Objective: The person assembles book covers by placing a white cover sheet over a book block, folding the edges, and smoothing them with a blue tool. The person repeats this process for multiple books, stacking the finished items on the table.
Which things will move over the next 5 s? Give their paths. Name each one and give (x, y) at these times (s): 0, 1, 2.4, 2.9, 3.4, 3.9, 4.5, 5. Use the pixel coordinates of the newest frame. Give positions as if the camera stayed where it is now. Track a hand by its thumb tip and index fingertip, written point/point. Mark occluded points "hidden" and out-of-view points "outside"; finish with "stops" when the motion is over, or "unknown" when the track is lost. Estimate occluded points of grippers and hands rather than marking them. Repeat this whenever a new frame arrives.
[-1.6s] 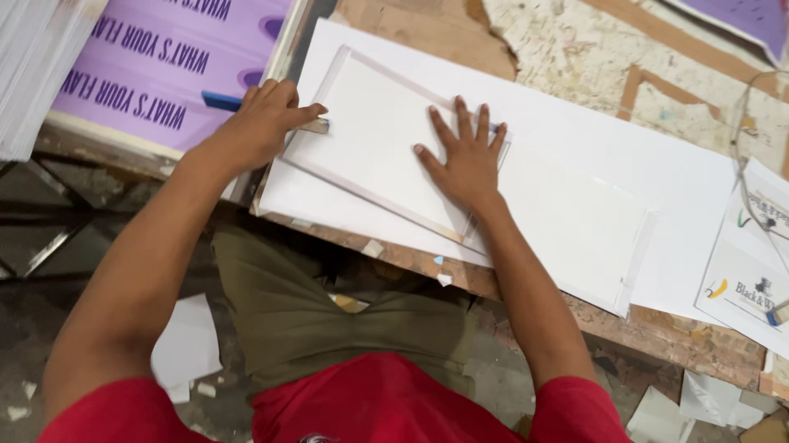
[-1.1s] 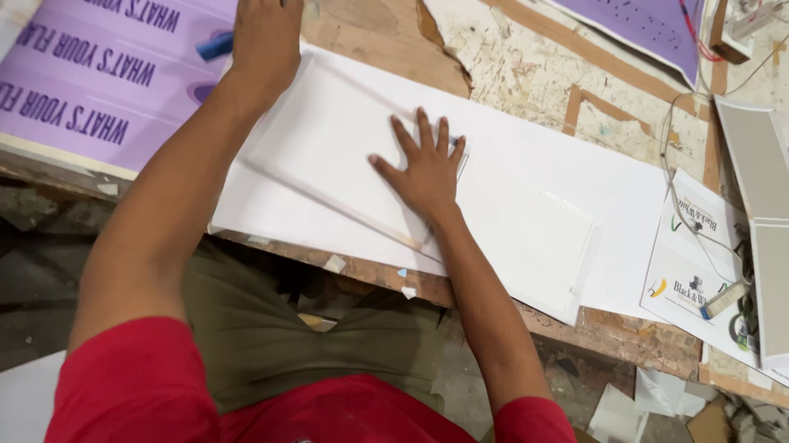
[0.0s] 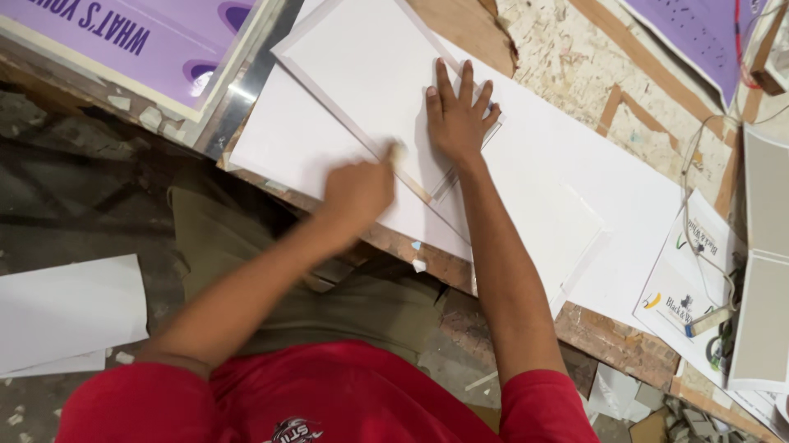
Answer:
blue smoothing tool with taped end: (376, 182) (376, 126) (543, 153) (464, 50) (514, 202) (579, 169) (500, 240) (540, 206)
white two-panel book cover: (469, 161) (438, 71) (429, 73) (429, 75) (433, 79) (443, 85) (438, 86) (438, 82)
left hand: (380, 170)/(386, 145) (372, 124)/(383, 83) (536, 153)/(543, 136) (459, 56)/(464, 27) (511, 221)/(519, 224) (561, 177)/(579, 180) (484, 280)/(509, 261) (521, 216)/(545, 220)
right hand: (430, 92)/(438, 65) (463, 123)/(471, 87) (530, 210)/(541, 205) (527, 209)/(542, 204) (471, 262)/(490, 253) (477, 263)/(491, 255) (475, 271)/(535, 228) (476, 281)/(557, 220)

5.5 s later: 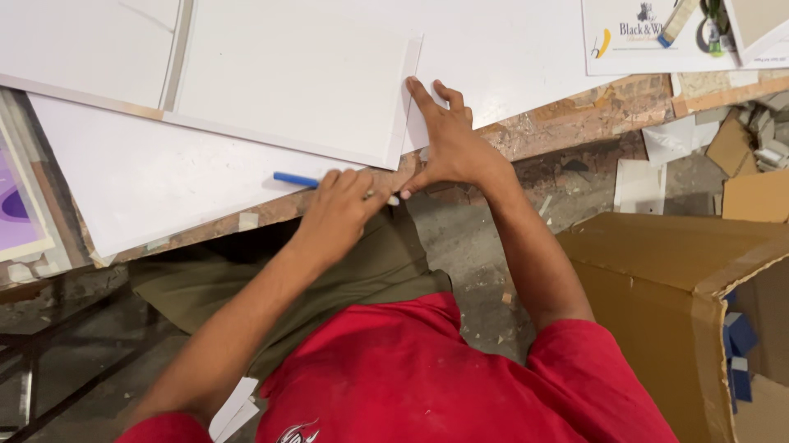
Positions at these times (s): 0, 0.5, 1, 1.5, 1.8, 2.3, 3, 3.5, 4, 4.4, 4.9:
blue smoothing tool with taped end: (335, 188) (329, 171) (383, 29) (300, 10) (249, 23) (249, 23) (249, 23) (249, 23) (249, 23) outside outside
white two-panel book cover: (179, 47) (175, 49) (182, 41) (201, 59) (202, 80) (210, 157) outside outside hidden hidden hidden
left hand: (363, 207)/(388, 185) (366, 175)/(385, 152) (419, 28)/(425, 27) outside outside outside outside outside outside outside outside
right hand: (404, 204)/(418, 83) (406, 207)/(410, 87) (408, 199)/(399, 110) (403, 211)/(415, 128) (402, 222)/(416, 159) (427, 215)/(427, 176) outside (227, 127)/(213, 85) (202, 92)/(208, 51) outside outside

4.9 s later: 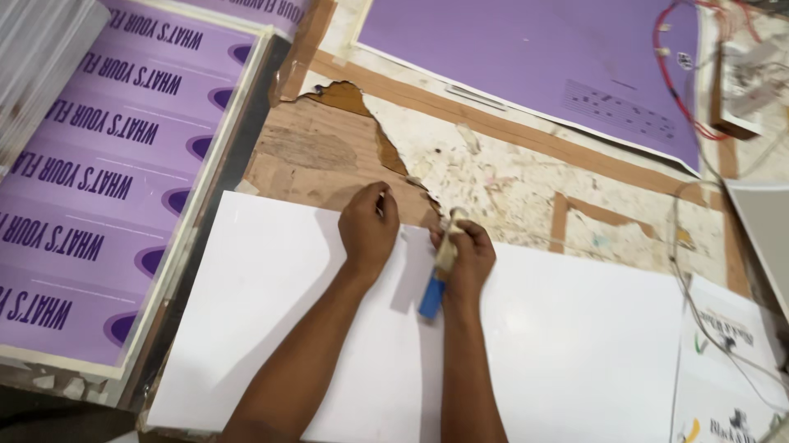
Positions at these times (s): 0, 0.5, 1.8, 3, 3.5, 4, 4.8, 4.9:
blue smoothing tool with taped end: (443, 263) (427, 261) (416, 287) (414, 261) (418, 258) (416, 265) (414, 259) (413, 259)
left hand: (389, 192)/(388, 186) (379, 211)/(377, 205) (428, 271)/(420, 243) (425, 262)/(418, 228) stops
right hand: (454, 235)/(455, 226) (434, 251)/(433, 235) (436, 240)/(445, 222) (432, 231)/(438, 213) stops

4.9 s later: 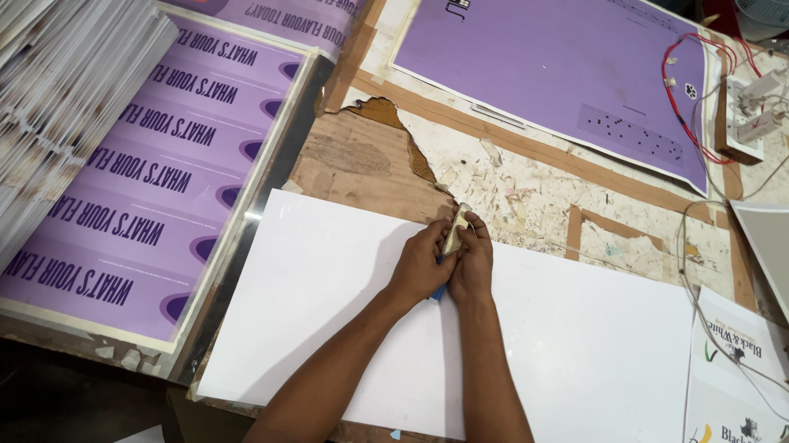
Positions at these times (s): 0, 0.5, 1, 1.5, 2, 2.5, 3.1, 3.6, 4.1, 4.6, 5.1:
blue smoothing tool with taped end: (450, 250) (449, 249) (451, 248) (451, 248) (451, 248) (452, 250) (454, 250) (454, 251) (448, 244) (425, 227) (413, 217)
white two-panel book cover: hidden hidden hidden hidden hidden hidden hidden hidden (339, 49) (339, 49) (334, 19)
left hand: (458, 253)/(451, 224) (457, 252)/(449, 221) (458, 250)/(451, 220) (458, 251)/(450, 221) (458, 249)/(451, 221) (460, 249)/(451, 217) (462, 251)/(451, 219) (462, 250)/(453, 221) (459, 243)/(443, 211) (428, 217)/(406, 194) (417, 211)/(398, 186)
right hand: (462, 229)/(466, 214) (460, 229)/(463, 215) (460, 229)/(463, 214) (461, 227)/(464, 213) (461, 227)/(463, 213) (461, 227)/(464, 213) (465, 228)/(467, 215) (464, 229)/(467, 215) (487, 220)/(465, 204) (487, 211)/(485, 192) (430, 104)/(431, 101)

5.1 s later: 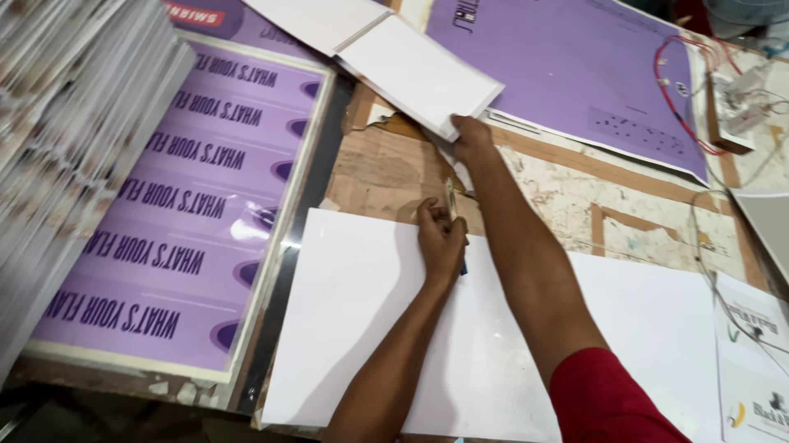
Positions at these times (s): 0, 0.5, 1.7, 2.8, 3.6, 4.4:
blue smoothing tool with taped end: (456, 228) (452, 247) (309, 301) (328, 291) outside (500, 272)
white two-panel book cover: (365, 33) (473, 175) (518, 325) (558, 375) (544, 356) (540, 332)
left hand: (461, 222)/(438, 197) (455, 253)/(469, 205) (325, 293)/(323, 269) (350, 288)/(377, 276) outside/(397, 432) (506, 266)/(496, 230)
right hand: (455, 115)/(453, 111) (615, 271)/(609, 261) (464, 314)/(451, 278) (464, 349)/(461, 306) (455, 345)/(450, 310) (532, 285)/(541, 261)

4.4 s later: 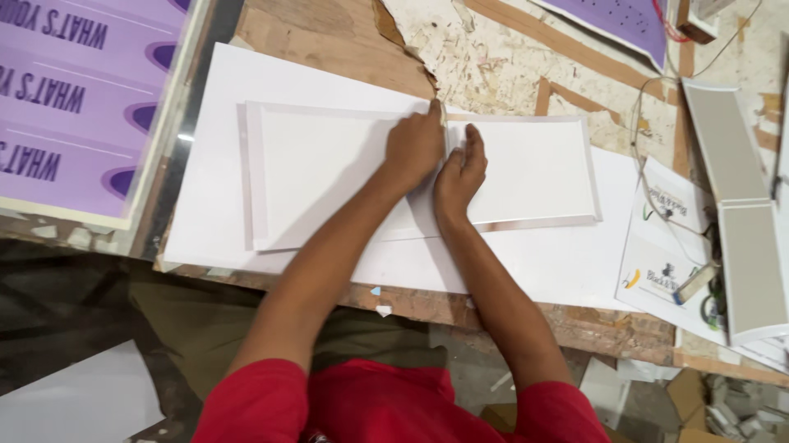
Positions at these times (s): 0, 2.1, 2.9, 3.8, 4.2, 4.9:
blue smoothing tool with taped end: (425, 138) (141, 322) (187, 231) (282, 239) (236, 229) (249, 137)
white two-panel book cover: (444, 175) outside (404, 197) (455, 208) (470, 211) (464, 203)
left hand: (430, 130)/(425, 93) (120, 302)/(113, 288) (200, 229)/(183, 199) (332, 282)/(327, 224) (250, 230)/(292, 222) (275, 149)/(300, 143)
right hand: (454, 152)/(467, 129) outside (432, 245)/(457, 202) (456, 221)/(461, 201) (375, 199)/(376, 163) (362, 214)/(369, 163)

